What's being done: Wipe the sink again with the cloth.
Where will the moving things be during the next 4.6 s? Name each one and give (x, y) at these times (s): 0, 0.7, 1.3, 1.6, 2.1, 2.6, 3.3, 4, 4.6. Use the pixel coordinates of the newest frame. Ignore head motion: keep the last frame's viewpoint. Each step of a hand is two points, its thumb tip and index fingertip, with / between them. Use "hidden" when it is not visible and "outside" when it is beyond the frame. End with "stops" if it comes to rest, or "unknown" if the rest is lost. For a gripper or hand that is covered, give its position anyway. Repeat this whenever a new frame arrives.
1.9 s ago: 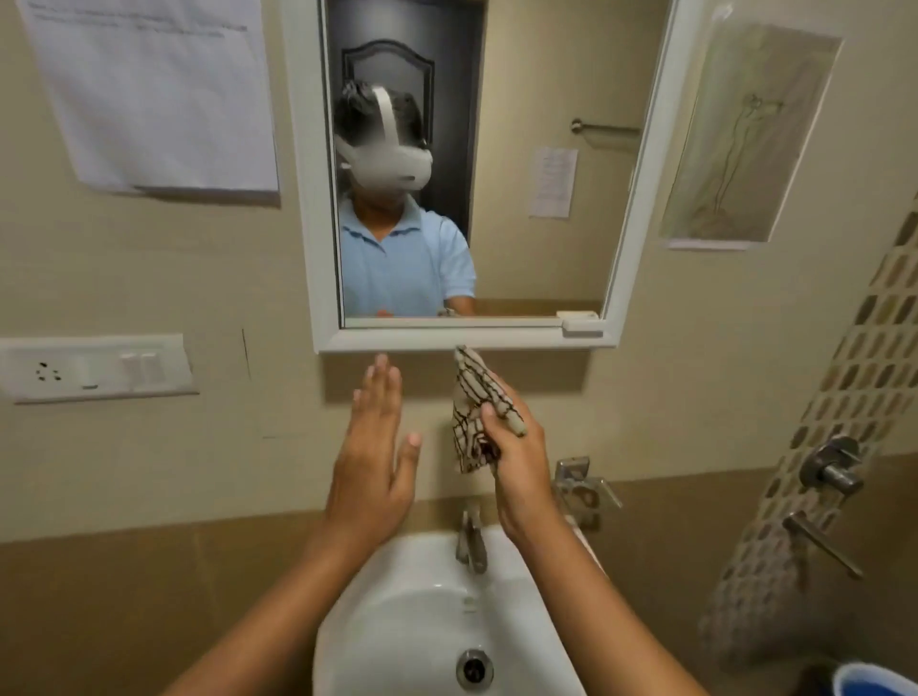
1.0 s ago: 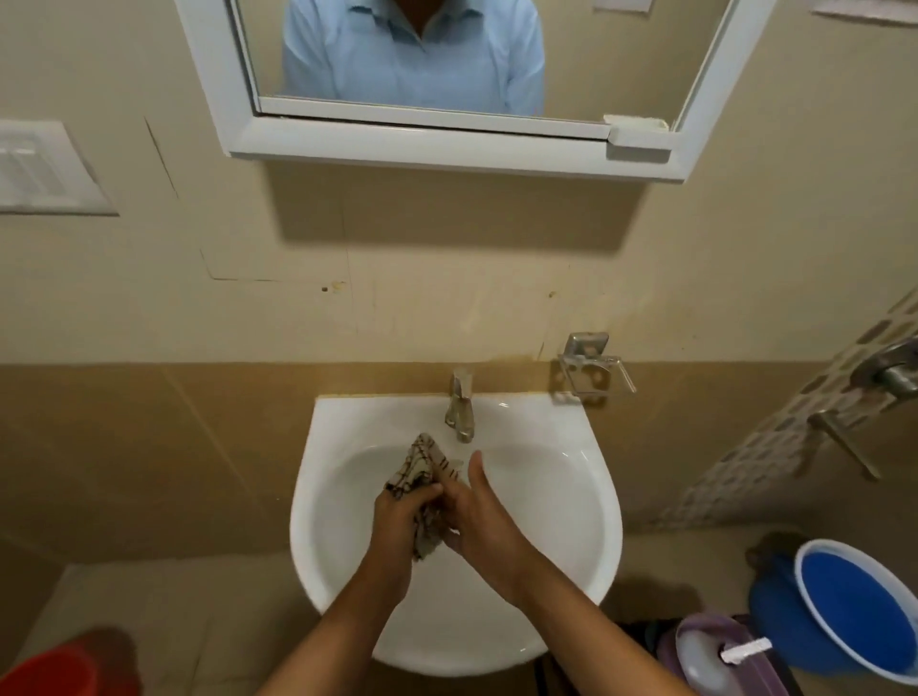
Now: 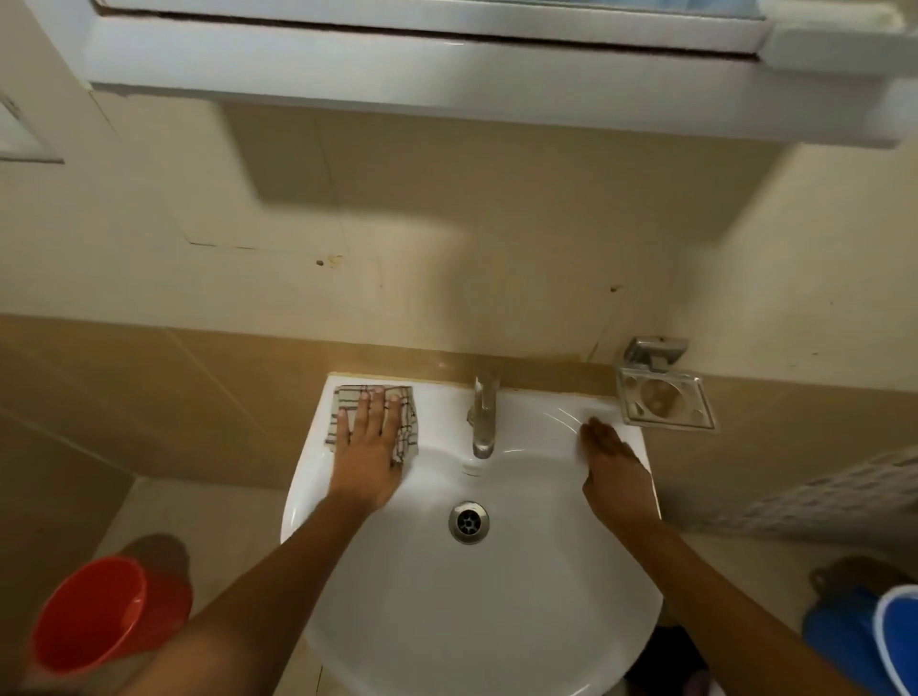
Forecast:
checkered cloth: (373, 418) (349, 405) (435, 411) (437, 447) (525, 443) (568, 437) (644, 532) outside (368, 683)
left hand: (403, 453)/(389, 396) (367, 439)/(364, 377) (462, 443)/(458, 392) (470, 479)/(454, 420) (551, 471)/(540, 415) (602, 470)/(589, 412) (665, 577)/(674, 509) outside/(592, 675) outside/(394, 659)
right hand: (604, 470)/(591, 422) (612, 479)/(587, 426) (617, 469)/(590, 416) (622, 465)/(602, 427) (623, 467)/(611, 438) (643, 473)/(638, 447) (682, 508)/(667, 481) (623, 624)/(612, 599) (592, 664)/(574, 645)

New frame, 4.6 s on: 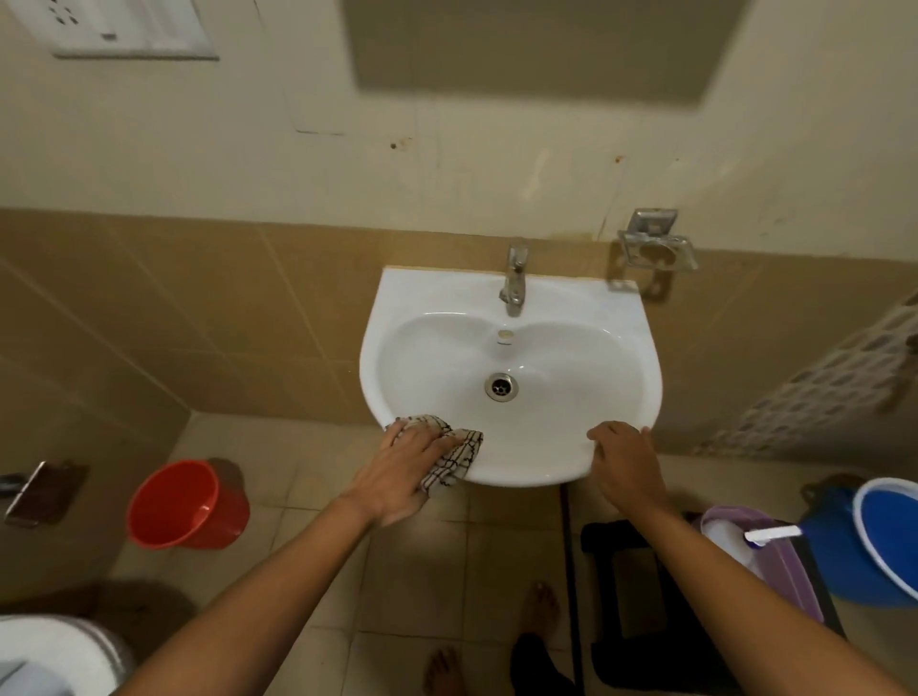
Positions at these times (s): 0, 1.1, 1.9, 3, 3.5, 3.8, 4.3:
checkered cloth: (439, 449) (438, 414) (573, 410) (472, 322) (498, 366) (538, 391) (458, 400)
left hand: (425, 489)/(457, 437) (447, 436)/(456, 410) (610, 429)/(580, 397) (449, 303)/(472, 311) (525, 373)/(490, 356) (549, 422)/(551, 384) (473, 429)/(476, 396)
right hand: (604, 448)/(591, 442) (609, 434)/(601, 427) (657, 386)/(641, 372) (654, 375)/(637, 365) (650, 375)/(634, 365) (648, 380)/(633, 369) (638, 394)/(623, 379)

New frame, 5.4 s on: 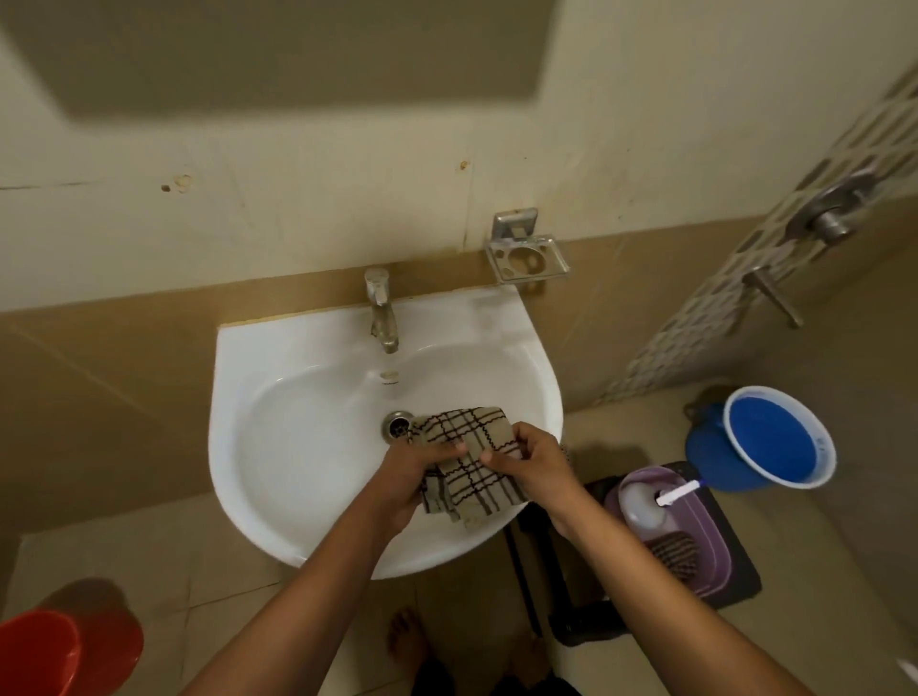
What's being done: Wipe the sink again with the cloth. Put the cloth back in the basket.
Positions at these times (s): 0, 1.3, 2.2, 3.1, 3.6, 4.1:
checkered cloth: (468, 459) (778, 517) (719, 558) (683, 553) stops
left hand: (468, 448)/(467, 428) (776, 478)/(793, 493) (689, 563)/(682, 555) (664, 557)/(655, 555) (661, 565)/(648, 558) (654, 561)/(644, 556)
right hand: (480, 453)/(488, 440) (781, 541)/(789, 526) (737, 554)/(745, 557) (694, 549)/(701, 551) (670, 564)/(696, 542) (662, 557)/(691, 537)

